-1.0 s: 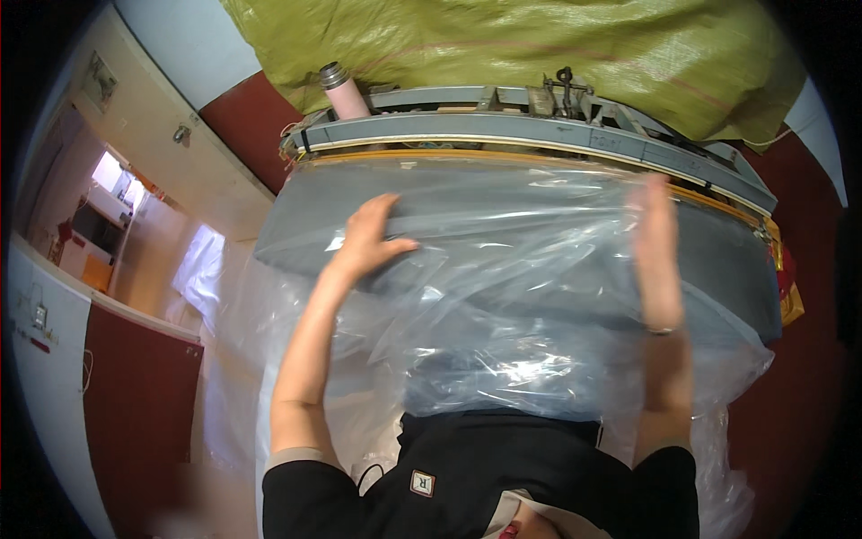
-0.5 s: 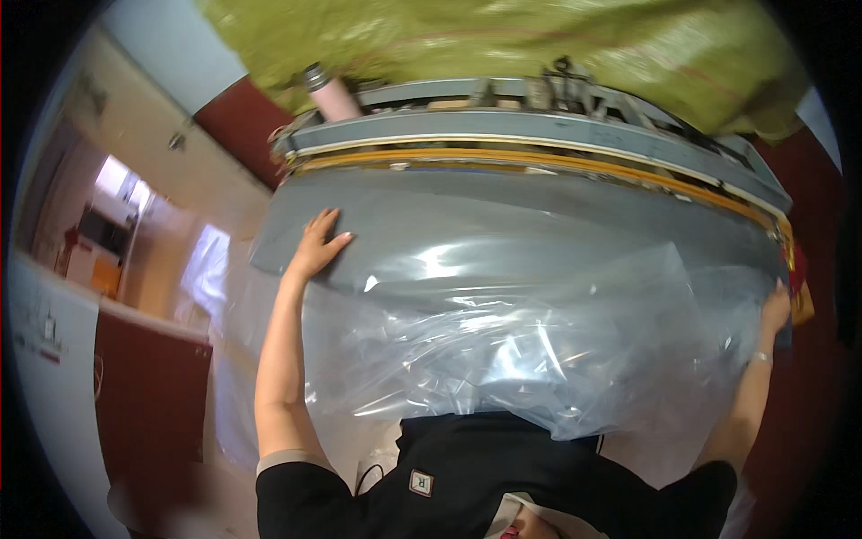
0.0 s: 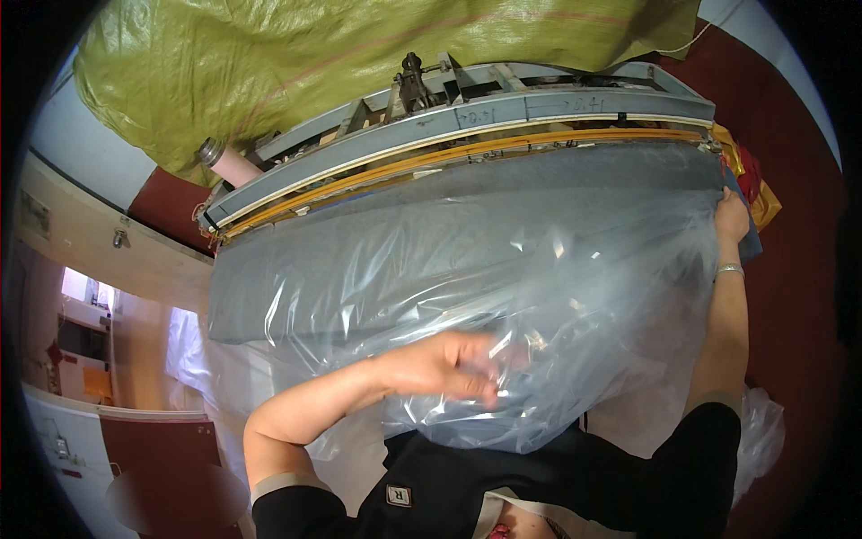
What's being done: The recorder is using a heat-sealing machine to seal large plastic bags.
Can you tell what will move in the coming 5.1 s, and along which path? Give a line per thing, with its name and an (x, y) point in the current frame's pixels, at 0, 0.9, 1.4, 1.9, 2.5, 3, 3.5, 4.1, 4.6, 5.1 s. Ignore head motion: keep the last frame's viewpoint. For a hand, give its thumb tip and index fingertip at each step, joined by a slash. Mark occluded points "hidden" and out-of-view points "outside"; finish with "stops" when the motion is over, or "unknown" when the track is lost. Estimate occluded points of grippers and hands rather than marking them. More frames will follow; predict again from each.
large clear plastic bag: (519, 317) (502, 356) (383, 345) (438, 324) (441, 319) (441, 319) (440, 317) (456, 269) (476, 262) (467, 266)
left hand: (479, 399)/(507, 370) (541, 504)/(601, 440) (112, 361)/(118, 367) (270, 326)/(260, 302) (328, 282)/(314, 248) (324, 254)/(312, 242) (322, 230)/(313, 226) (202, 222)/(206, 225) (261, 214)/(266, 221) (254, 222)/(252, 226)
right hand: (727, 187)/(729, 196) (726, 186)/(727, 192) (725, 185)/(727, 188) (727, 186)/(730, 190) (731, 189)/(734, 192) (741, 192)/(743, 192) (781, 222)/(777, 217) (736, 125)/(734, 131) (673, 131)/(674, 138) (688, 141)/(691, 143)

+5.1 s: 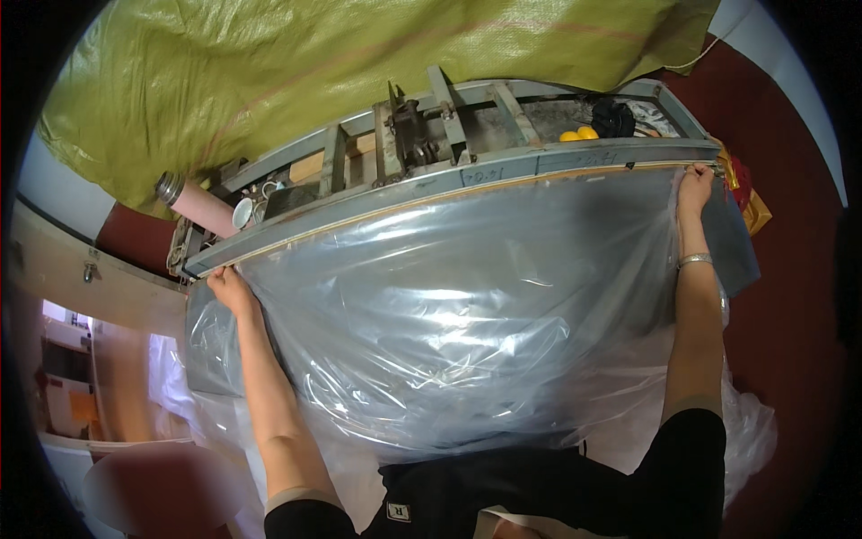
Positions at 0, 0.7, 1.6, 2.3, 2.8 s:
large clear plastic bag: (465, 317) (382, 385) (409, 377) (450, 375) (462, 366)
left hand: (225, 264)/(223, 268) (198, 348)/(188, 345) (253, 393)/(259, 388) (313, 341)/(282, 312) (270, 286)/(263, 279)
right hand: (690, 164)/(692, 166) (504, 220)/(512, 214) (682, 252)/(692, 260) (727, 271)/(733, 279) (738, 266)/(739, 271)

